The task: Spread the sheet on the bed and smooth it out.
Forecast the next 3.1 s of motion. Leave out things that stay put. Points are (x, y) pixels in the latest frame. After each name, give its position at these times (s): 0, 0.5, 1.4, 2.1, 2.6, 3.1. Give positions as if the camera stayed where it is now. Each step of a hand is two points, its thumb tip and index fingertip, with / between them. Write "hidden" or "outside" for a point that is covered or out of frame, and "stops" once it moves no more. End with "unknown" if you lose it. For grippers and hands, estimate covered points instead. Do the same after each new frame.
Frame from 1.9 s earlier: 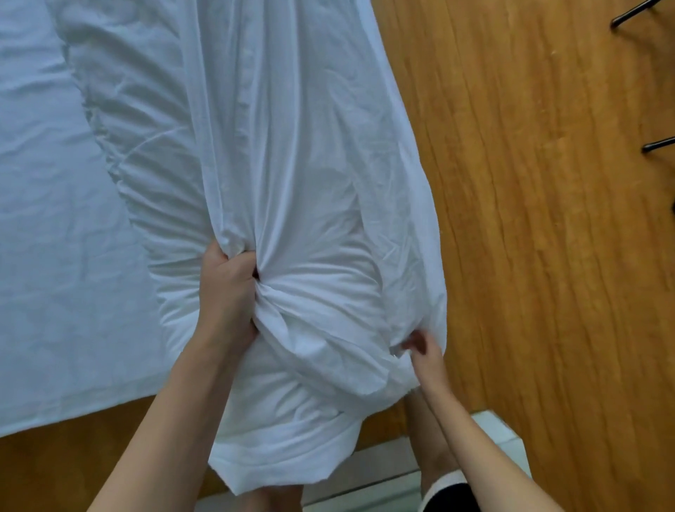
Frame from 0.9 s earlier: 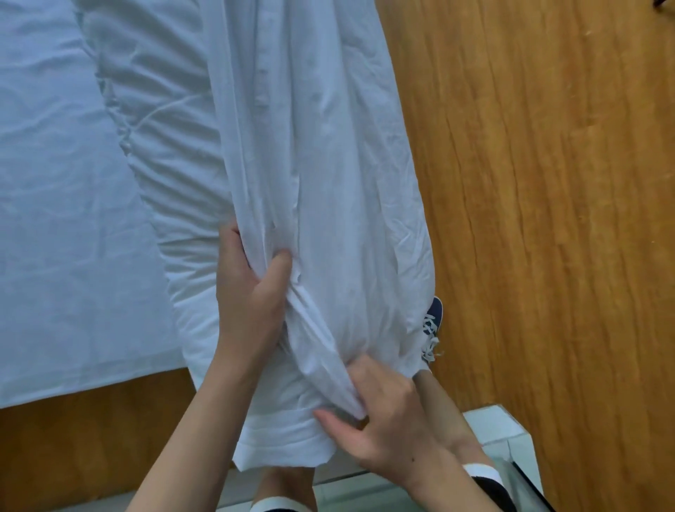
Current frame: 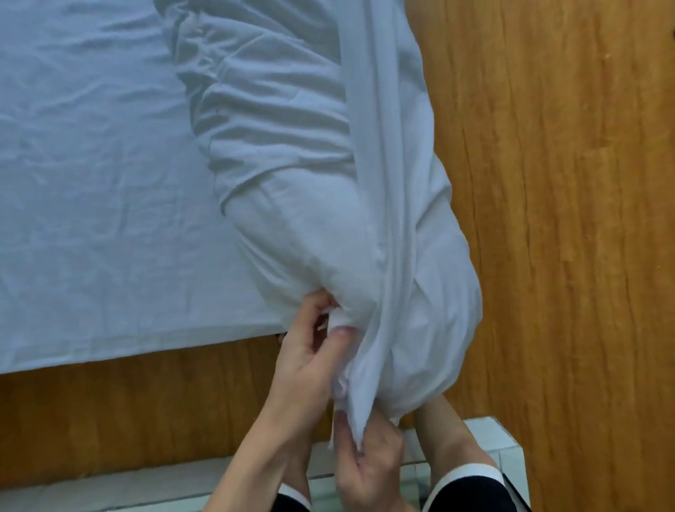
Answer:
white sheet with rolled duvet: (327, 190) (320, 195) (305, 190) (281, 169) (276, 158) (279, 143)
left hand: (350, 325)/(359, 301) (300, 356)/(304, 347) (305, 295)/(330, 267) (328, 236)/(262, 168) (244, 201)/(212, 177) (248, 203)/(228, 172)
right hand: (341, 401)/(335, 389) (447, 328)/(434, 302) (370, 224)/(346, 245) (292, 244)/(311, 239) (318, 290)/(313, 256) (322, 322)/(326, 287)

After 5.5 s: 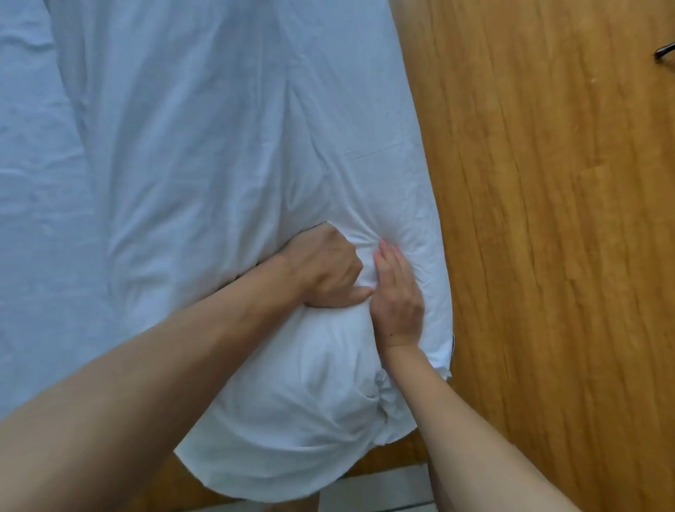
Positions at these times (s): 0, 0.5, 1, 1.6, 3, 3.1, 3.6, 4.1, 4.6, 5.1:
white sheet with rolled duvet: (274, 201) (232, 164) (245, 194) (220, 206) (155, 74) stops
left hand: (383, 281)/(343, 266) (373, 307)/(294, 297) (383, 301)/(349, 263) (282, 321)/(223, 338) outside outside outside outside outside outside

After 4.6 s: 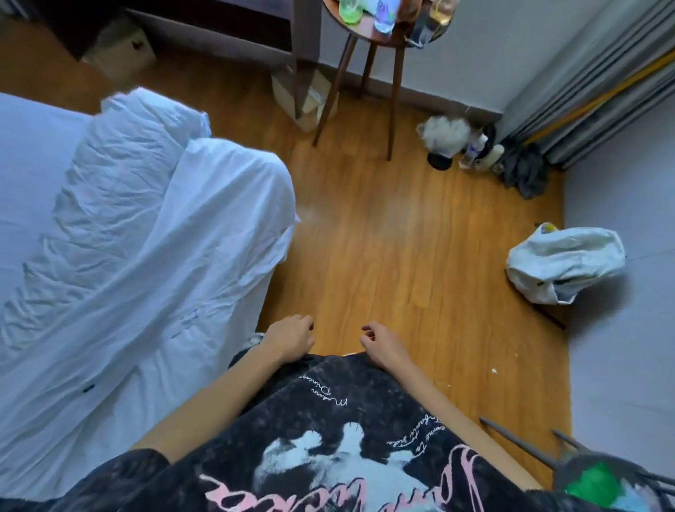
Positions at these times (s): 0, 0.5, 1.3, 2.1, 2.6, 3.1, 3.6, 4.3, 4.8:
white sheet with rolled duvet: (132, 290) (132, 290) (132, 290) (158, 220) (183, 205) (195, 204) (206, 200) (213, 220) (219, 220)
left hand: (312, 330)/(310, 325) (289, 186)/(286, 188) (218, 128)/(217, 138) (189, 165)/(183, 171) (215, 192)/(221, 194) (186, 202)/(186, 216) (222, 174)/(220, 190) (278, 235)/(286, 245) (279, 241)/(279, 236)
right hand: (362, 337)/(360, 331) (338, 169)/(335, 173) (216, 91)/(213, 102) (116, 177)/(82, 179) (148, 186)/(134, 178) (210, 208)/(211, 205) (216, 210)/(213, 205) (216, 199)/(213, 214) (225, 208)/(219, 223)

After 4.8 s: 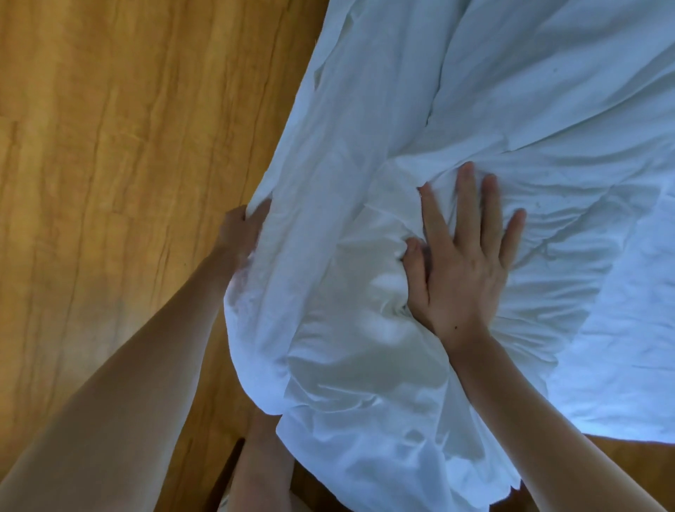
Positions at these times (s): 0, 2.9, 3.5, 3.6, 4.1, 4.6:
white sheet with rolled duvet: (422, 216) (493, 238) (491, 250) (497, 257) (479, 251) (500, 237)
left hand: (272, 199)/(274, 217) (510, 429)/(515, 400) (511, 479)/(525, 404) (530, 488)/(515, 446) (376, 377)/(335, 381) (311, 419)/(310, 403)
right hand: (416, 229)/(434, 178) (523, 288)/(524, 277) (410, 306)/(418, 286) (396, 319)/(421, 297) (383, 279)/(419, 281) (389, 282)/(427, 295)

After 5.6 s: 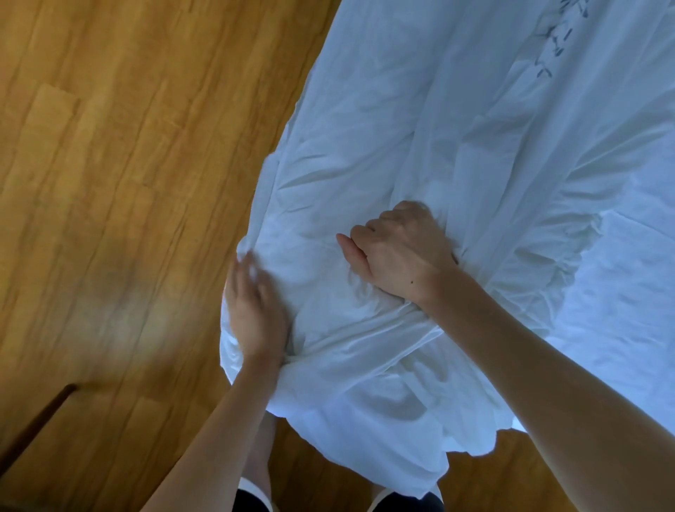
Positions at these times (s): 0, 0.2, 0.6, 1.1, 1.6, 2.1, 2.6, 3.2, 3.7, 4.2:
white sheet with rolled duvet: (432, 211) (437, 213) (427, 214) (418, 219) (421, 207) (420, 208) (404, 217) (407, 212) (437, 204) (455, 201)
left hand: (253, 276)/(247, 258) (237, 311)/(257, 329) (208, 326)/(220, 327) (237, 296)/(235, 283) (250, 350)/(241, 369) (219, 318)/(227, 326) (229, 260)/(242, 277) (209, 300)/(200, 291) (330, 284)/(333, 249) (331, 282)/(330, 251)
right hand: (344, 224)/(376, 247) (345, 224)/(376, 249) (342, 223)/(373, 248) (337, 219)/(366, 244) (336, 219)/(365, 243) (336, 220)/(365, 245) (337, 218)/(362, 241) (336, 218)/(364, 243) (363, 235)/(413, 269) (483, 298)/(500, 318)

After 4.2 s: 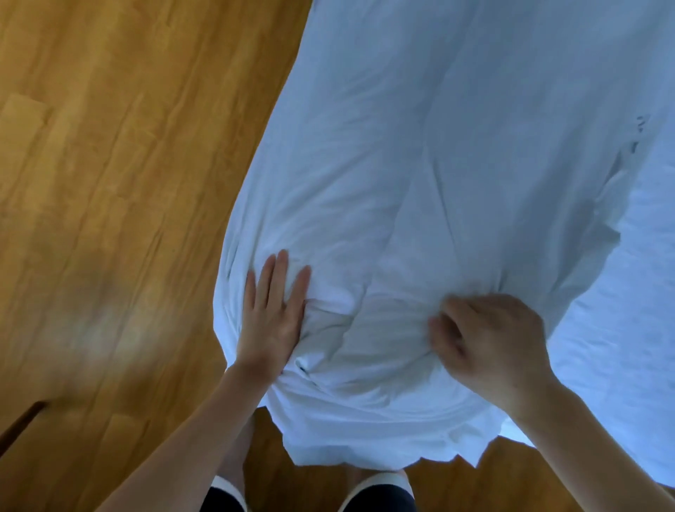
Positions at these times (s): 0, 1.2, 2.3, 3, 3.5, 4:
white sheet with rolled duvet: (417, 216) (470, 217) (464, 227) (477, 251) (479, 270) (444, 255)
left hand: (303, 294)/(302, 263) (298, 286)/(259, 252) (300, 287)/(258, 258) (285, 292)/(256, 265) (256, 300)/(248, 279) (214, 312)/(207, 304)
right hand: (441, 309)/(456, 328) (528, 317)/(575, 347) (437, 287)/(474, 308) (540, 372)/(539, 372) (483, 335)/(471, 320) (319, 317)/(321, 312)

